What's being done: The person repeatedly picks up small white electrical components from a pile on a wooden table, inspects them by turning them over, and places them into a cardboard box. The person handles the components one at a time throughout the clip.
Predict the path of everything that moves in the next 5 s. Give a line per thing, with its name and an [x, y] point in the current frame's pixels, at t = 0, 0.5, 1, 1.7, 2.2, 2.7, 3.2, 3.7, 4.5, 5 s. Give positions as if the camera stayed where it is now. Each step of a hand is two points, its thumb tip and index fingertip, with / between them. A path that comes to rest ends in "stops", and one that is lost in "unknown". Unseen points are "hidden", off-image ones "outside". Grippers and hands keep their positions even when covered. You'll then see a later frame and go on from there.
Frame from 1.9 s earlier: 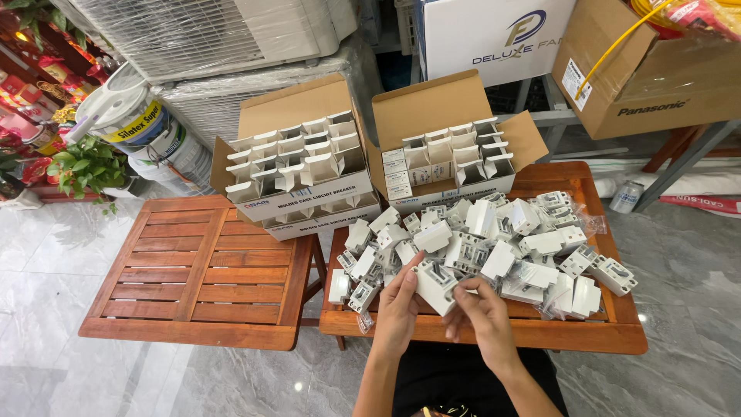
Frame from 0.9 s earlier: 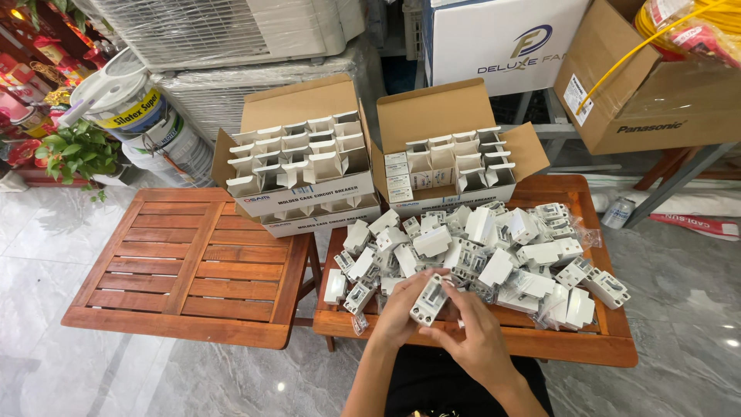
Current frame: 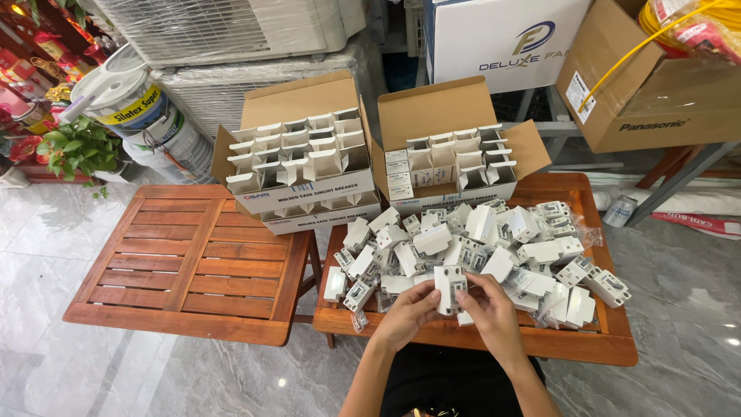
white circuit breaker: [450, 290] [455, 289] [495, 274] [513, 277] [486, 287] [423, 299] [431, 305] [427, 313] stops
small white product box: [420, 161] [420, 161] [420, 161] [428, 144] [424, 285] [426, 321] [424, 325] [423, 326] [431, 320] [431, 320]
left hand: [439, 294]/[450, 284] [447, 295]/[450, 278] [450, 186]/[446, 180] [414, 138]/[410, 146] [408, 283]/[408, 289] [419, 318]/[409, 312] [412, 311]/[419, 296] [412, 313]/[419, 297] [421, 314]/[422, 299] [421, 309]/[425, 297]
right hand: [459, 294]/[459, 274] [458, 295]/[465, 271] [503, 283]/[510, 265] [523, 282]/[530, 268] [500, 294]/[508, 274] [432, 307]/[441, 293] [435, 320]/[442, 297] [431, 327]/[433, 304] stops

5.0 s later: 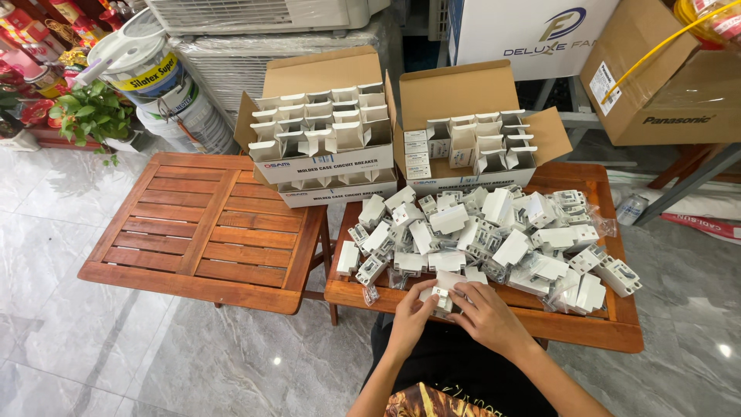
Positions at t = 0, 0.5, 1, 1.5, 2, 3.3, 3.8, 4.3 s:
small white product box: [446, 306] [445, 305] [448, 306] [439, 305] [440, 305] [441, 291] [447, 288] [447, 288]
small clear bag of screws: hidden hidden hidden hidden [559, 293] [567, 290] [539, 280] [476, 285]
left hand: [436, 295]/[439, 283] [438, 295]/[436, 273] [439, 297]/[439, 276] [441, 315]/[437, 285] [437, 309]/[440, 288] [440, 304]/[429, 273] [454, 293]/[452, 273] [470, 291]/[470, 289]
right hand: [447, 314]/[449, 293] [447, 314]/[451, 301] [457, 317]/[462, 309] [432, 312]/[434, 292] [437, 311]/[437, 290] [541, 296]/[564, 303] [553, 287]/[554, 287] [482, 288]/[477, 284]

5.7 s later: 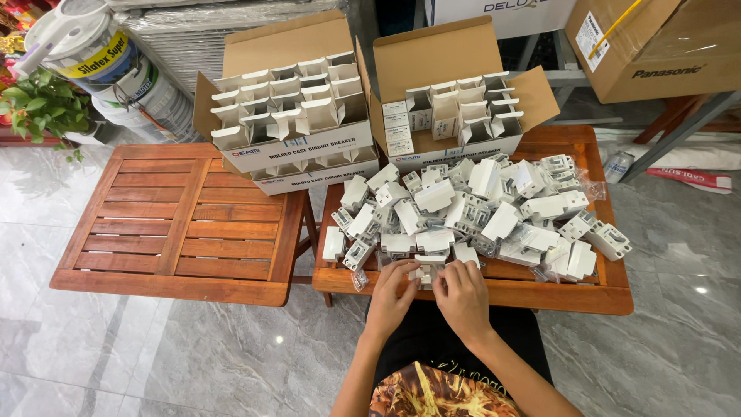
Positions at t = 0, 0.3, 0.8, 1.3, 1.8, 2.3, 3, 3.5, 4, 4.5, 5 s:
small white product box: [428, 276] [427, 274] [429, 272] [431, 269] [432, 275] [433, 275] [433, 277] [437, 275] [436, 281] [438, 281] [459, 79]
small white product box: hidden hidden hidden hidden hidden hidden hidden hidden [431, 100] [433, 73] [406, 192]
left hand: [417, 279]/[420, 265] [418, 280]/[419, 263] [419, 279]/[410, 258] [423, 282]/[426, 270] [427, 283]/[429, 271] [427, 285]/[431, 277] [428, 288]/[423, 262] [436, 263]/[434, 229] [415, 94]/[416, 85] [408, 74]/[418, 68] [381, 200]/[386, 190]
right hand: [440, 272]/[442, 278] [442, 273]/[446, 283] [430, 288]/[437, 270] [446, 283]/[440, 268] [442, 279]/[437, 269] [441, 282]/[436, 279] [434, 293]/[426, 261] [434, 288]/[430, 264] [436, 292]/[431, 264] [443, 293]/[432, 266] [464, 94]/[465, 65]

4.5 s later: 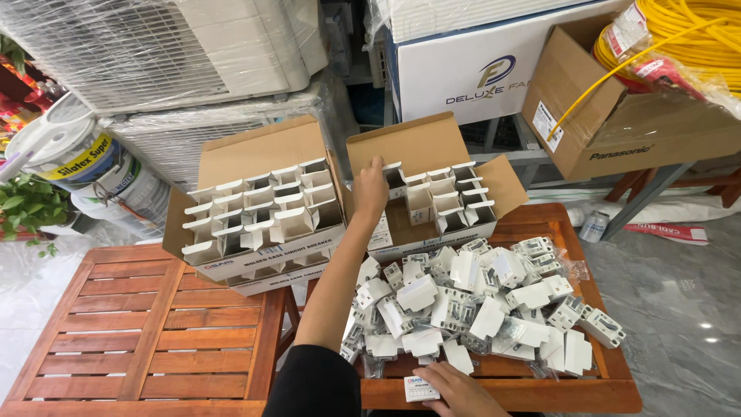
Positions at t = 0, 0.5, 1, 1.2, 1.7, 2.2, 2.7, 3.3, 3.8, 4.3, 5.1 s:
small white product box: [421, 389] [414, 195] [392, 187] [390, 193] [392, 203] stops
small white product box: [394, 181] [371, 316] [401, 389] [409, 385] [408, 384] [422, 400] stops
white circuit breaker: [487, 320] [487, 320] [487, 320] [487, 320] [487, 320] [487, 320] [487, 320] [484, 323] [445, 406] [457, 415] [454, 416]
left hand: [372, 176]/[381, 170] [351, 316]/[354, 305] [385, 383]/[397, 380] [397, 375]/[405, 377] [393, 374]/[403, 374] [407, 385]/[408, 369] [403, 415]/[403, 405] outside outside/[437, 386] [436, 390]/[471, 378] [436, 389]/[470, 379]
right hand: [428, 403]/[413, 371] [421, 209]/[420, 181] [393, 193]/[389, 175] [391, 200]/[387, 183] [400, 201]/[394, 183] [400, 194]/[400, 173] [490, 319]/[498, 292] [478, 350]/[498, 306] outside/[468, 386] outside/[462, 405] outside/[454, 408]

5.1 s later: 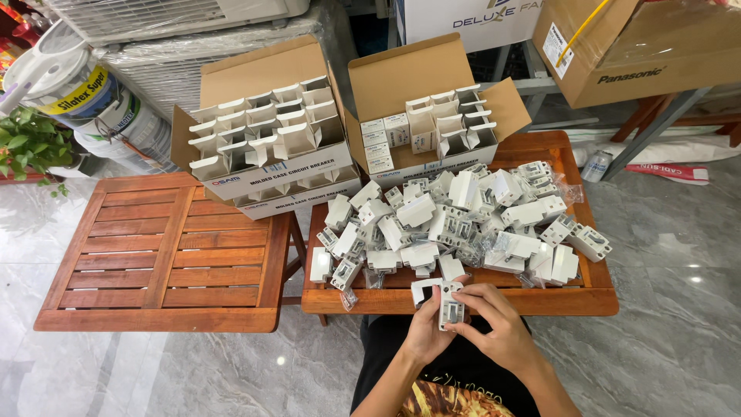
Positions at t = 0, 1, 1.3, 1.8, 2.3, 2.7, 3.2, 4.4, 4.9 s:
white circuit breaker: [452, 306] [452, 304] [451, 304] [447, 299] [447, 298] [444, 296] [446, 296] [455, 291] [452, 288]
left hand: [436, 285]/[468, 277] [435, 282]/[467, 276] [434, 283]/[463, 275] [429, 279]/[461, 274] [429, 277]/[460, 271] [427, 276]/[457, 268] [428, 276]/[457, 266] [447, 305]/[457, 278] [443, 300]/[449, 271]
right hand: [450, 325]/[452, 295] [469, 299]/[457, 288] [457, 316]/[453, 288] [445, 326]/[443, 286] [446, 324]/[446, 288] [446, 324]/[444, 303] [449, 316]/[449, 283] [459, 316]/[468, 280] [461, 311]/[462, 278]

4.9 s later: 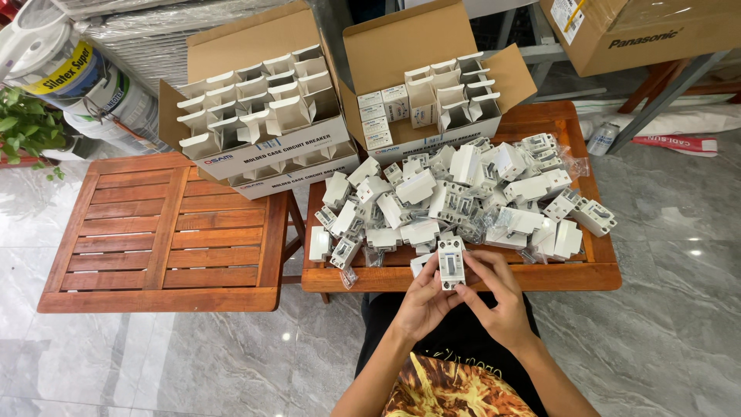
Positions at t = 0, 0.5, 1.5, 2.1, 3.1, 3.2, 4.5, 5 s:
white circuit breaker: [452, 264] [457, 264] [476, 277] [469, 280] stops
left hand: [442, 276]/[449, 248] [471, 296]/[434, 236] [474, 299]/[461, 257] [467, 294]/[463, 265] [479, 311]/[468, 256] [480, 308]/[469, 255] [468, 302]/[460, 254] [478, 317]/[454, 252]
right hand: [461, 287]/[462, 254] [469, 275]/[470, 249] [492, 272]/[477, 261] [471, 299]/[475, 269] [488, 271]/[476, 263] [490, 266]/[470, 265] [468, 297]/[474, 262] [484, 289]/[477, 265]

